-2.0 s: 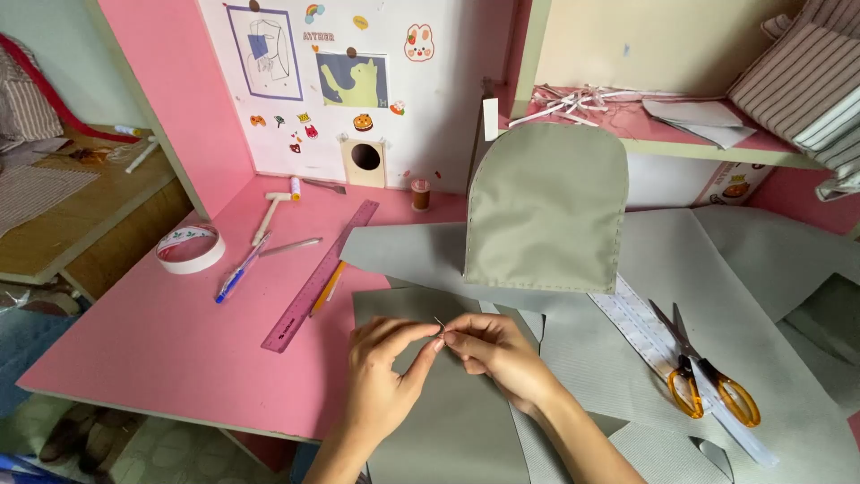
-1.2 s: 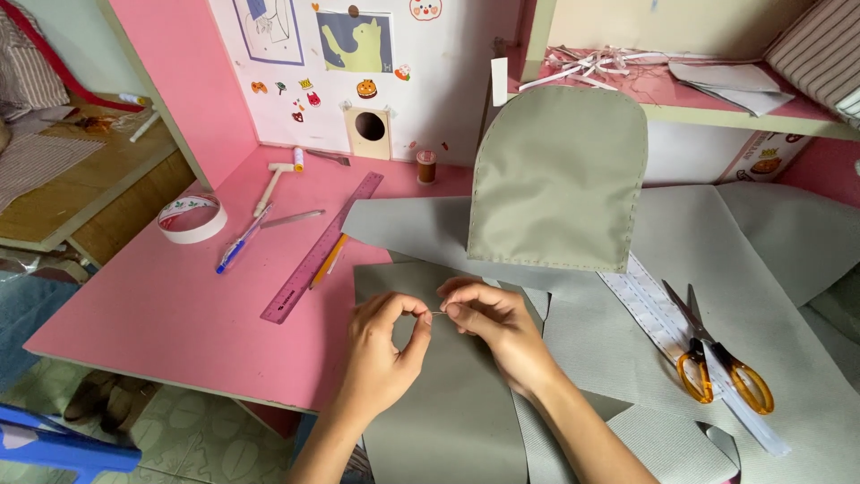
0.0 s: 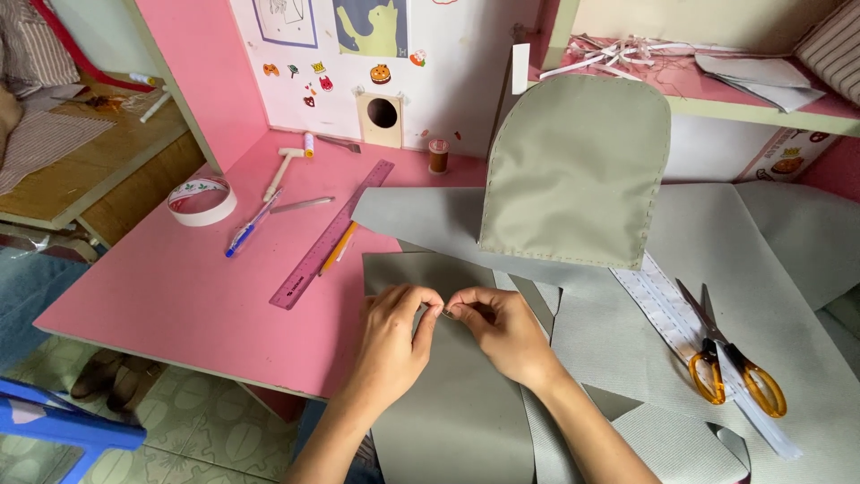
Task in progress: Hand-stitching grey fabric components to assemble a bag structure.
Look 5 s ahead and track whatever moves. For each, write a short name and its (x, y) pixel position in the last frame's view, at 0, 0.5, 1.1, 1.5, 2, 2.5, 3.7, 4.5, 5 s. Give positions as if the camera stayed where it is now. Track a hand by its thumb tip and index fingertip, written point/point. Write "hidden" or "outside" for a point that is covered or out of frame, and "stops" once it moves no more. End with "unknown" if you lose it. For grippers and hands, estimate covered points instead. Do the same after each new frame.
sewing needle with thread: (445, 309) (450, 305) (444, 299) (443, 298) (443, 292) (442, 304) (447, 300) (461, 293) (440, 309)
left hand: (430, 310)/(436, 312) (447, 308)/(445, 303) (430, 303)/(437, 308) (432, 303)/(434, 306) (437, 305)/(437, 281) (431, 300)/(440, 297) (454, 318)/(456, 318) (456, 323)/(459, 309) (423, 306)/(424, 308)
right hand: (455, 306)/(444, 318) (452, 302)/(444, 311) (456, 309)/(437, 315) (450, 305)/(437, 313) (445, 305)/(432, 311) (441, 324)/(436, 288) (453, 309)/(448, 308) (463, 301)/(454, 300) (454, 320)/(444, 321)

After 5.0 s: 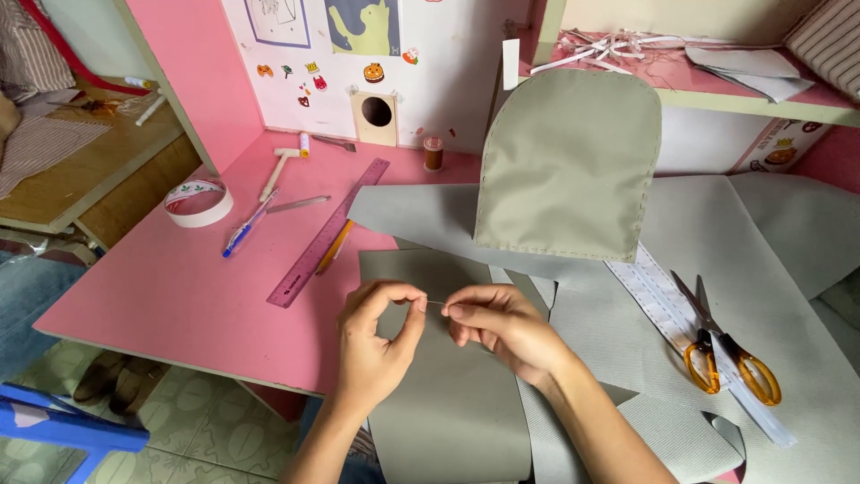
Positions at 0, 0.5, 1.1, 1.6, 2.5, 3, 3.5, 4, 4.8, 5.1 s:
left hand: (418, 300)/(420, 302) (430, 304)/(433, 301) (433, 304)/(430, 306) (428, 308)/(426, 311) (431, 307)/(435, 299) (433, 307)/(439, 302) (425, 307)/(431, 311) (427, 304)/(431, 303) stops
right hand: (450, 314)/(440, 315) (440, 316)/(428, 308) (438, 315)/(430, 306) (444, 316)/(434, 310) (448, 308)/(442, 307) (449, 304)/(442, 306) (441, 315)/(439, 305) (449, 302)/(443, 299) (439, 308)/(436, 300) (441, 301)/(432, 295)

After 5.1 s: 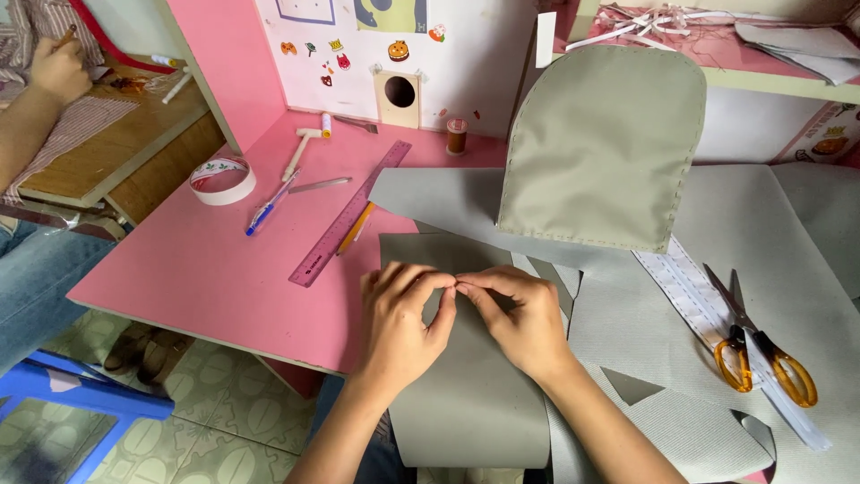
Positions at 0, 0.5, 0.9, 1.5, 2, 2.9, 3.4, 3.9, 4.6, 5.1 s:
sewing needle with thread: (456, 281) (465, 287) (458, 289) (462, 288) (470, 296) (463, 291) (460, 288) (452, 286) (456, 286) (447, 298)
left hand: (448, 287)/(453, 286) (455, 295)/(455, 294) (451, 296)/(451, 295) (453, 293)/(459, 289) (462, 294)/(470, 294) (461, 298)/(466, 287) (456, 294)/(453, 292) (447, 286)/(450, 290) (444, 286)/(451, 288) (455, 296)/(461, 303)
right hand: (464, 285)/(455, 278) (471, 286)/(468, 289) (464, 293)/(464, 292) (470, 287)/(460, 299) (469, 289)/(461, 294) (472, 292)/(462, 284) (466, 292)/(459, 282) (460, 301)/(450, 284) (461, 295)/(452, 284) (454, 306)/(447, 291)

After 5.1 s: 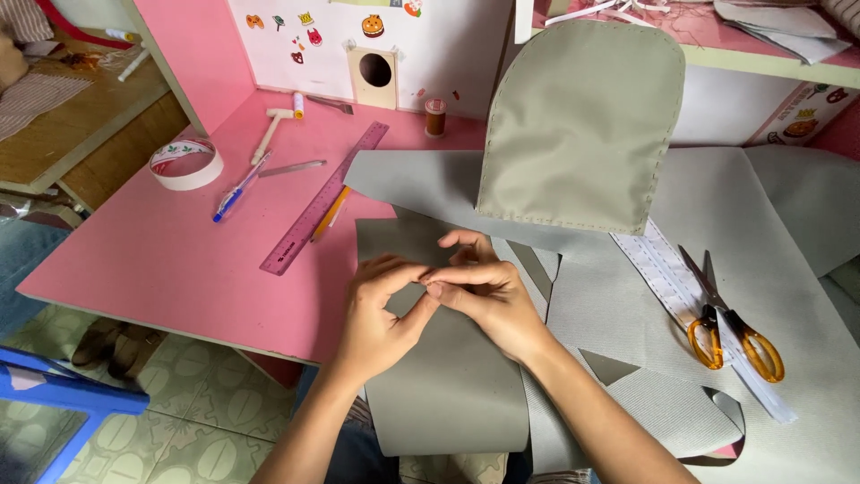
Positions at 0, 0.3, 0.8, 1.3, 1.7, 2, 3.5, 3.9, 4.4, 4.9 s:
sewing needle with thread: (425, 282) (423, 288) (440, 292) (450, 297) (453, 286) (447, 298) (493, 290) (490, 295) (469, 304) (465, 305)
orange-handled scissors: (719, 307) (719, 307) (719, 307) (719, 307) (719, 307) (719, 307) (735, 317) (780, 321) (501, 359) (468, 369)
left hand: (432, 280)/(438, 287) (433, 284)/(435, 297) (437, 290)/(437, 302) (437, 301)/(436, 306) (435, 290)/(439, 274) (457, 292)/(453, 266) (428, 298)/(441, 291) (434, 300)/(443, 298) (430, 297)/(435, 301) (424, 298)/(425, 304)
right hand: (432, 291)/(425, 275) (429, 291)/(424, 280) (438, 286)/(433, 274) (448, 273)/(439, 270) (446, 265)/(443, 256) (440, 280)/(435, 270) (717, 334)/(759, 310) (781, 360)/(822, 337) (499, 391)/(504, 348) (460, 401)/(463, 354)

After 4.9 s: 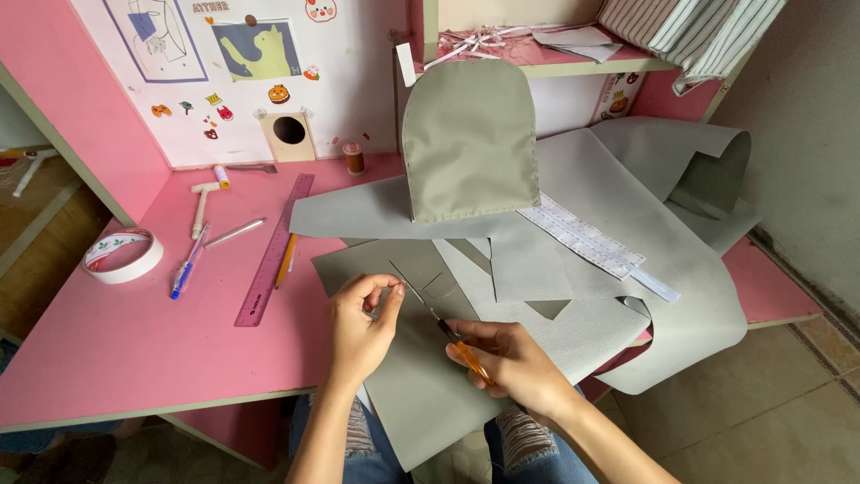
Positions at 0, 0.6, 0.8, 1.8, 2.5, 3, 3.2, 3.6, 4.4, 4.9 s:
sewing needle with thread: (430, 282) (428, 282) (429, 281) (404, 292) (433, 287) (432, 267) (440, 254) (470, 236) hidden hidden
orange-handled scissors: (447, 329) (451, 335) (452, 335) (614, 247) stops
left hand: (397, 287)/(400, 292) (395, 289)/(402, 295) (394, 290)/(401, 296) (381, 278)/(387, 289) (361, 268)/(369, 274) (396, 269)/(400, 280) (396, 261)/(400, 271) (408, 258)/(411, 267) (375, 164)/(370, 159) (393, 135)/(377, 132)
right hand: (449, 351)/(439, 324) (452, 356)/(441, 326) (454, 355)/(443, 325) (441, 287)/(428, 277) (454, 286)/(447, 285) (457, 253)/(450, 252) (464, 242)/(456, 239) (482, 233)/(468, 235) unknown

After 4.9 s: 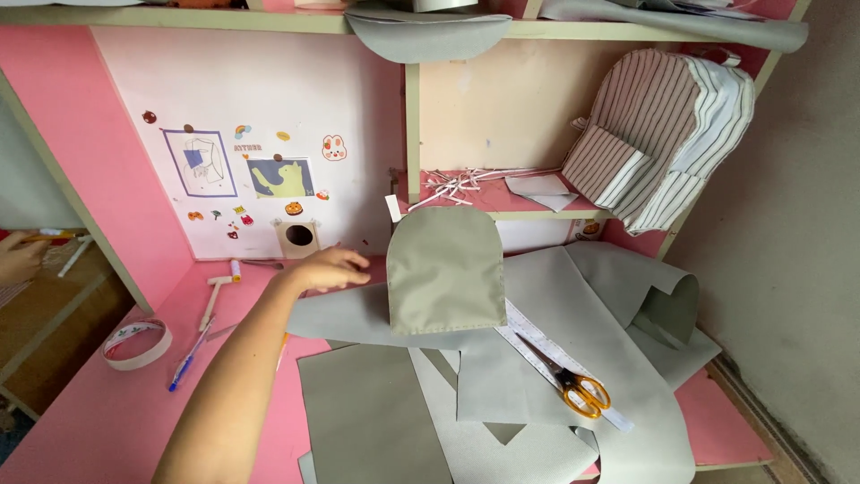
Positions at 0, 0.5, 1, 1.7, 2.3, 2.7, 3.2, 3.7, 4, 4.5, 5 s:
sewing needle with thread: hidden hidden hidden hidden hidden hidden hidden hidden (397, 372) (354, 365) (292, 413)
partly sewn grey fabric bag: (446, 272) (449, 314) (442, 382) (449, 370) (449, 363) (448, 359) (470, 376) (462, 355) (461, 366) (446, 346) (455, 335)
left hand: (373, 275)/(364, 264) (402, 336)/(391, 336) (367, 399)/(384, 376) (369, 319)/(381, 310) (373, 318)/(378, 311) (379, 322)/(375, 314) (383, 357)/(382, 348) (374, 365)/(373, 361) (381, 376)/(386, 372) (345, 370)/(352, 371) (257, 394)/(268, 391)

